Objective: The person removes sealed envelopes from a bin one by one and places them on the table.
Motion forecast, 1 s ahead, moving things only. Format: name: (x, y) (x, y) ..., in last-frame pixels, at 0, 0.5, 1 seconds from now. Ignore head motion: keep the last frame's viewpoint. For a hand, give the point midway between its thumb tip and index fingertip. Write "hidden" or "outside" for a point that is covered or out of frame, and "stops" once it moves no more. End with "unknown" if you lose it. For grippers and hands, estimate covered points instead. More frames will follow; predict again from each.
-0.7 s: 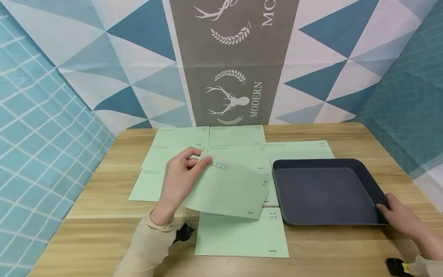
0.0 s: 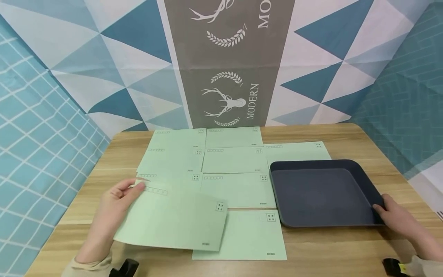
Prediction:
light green envelope: (174, 216) (141, 236) hidden
left hand: (140, 185) (109, 209) unknown

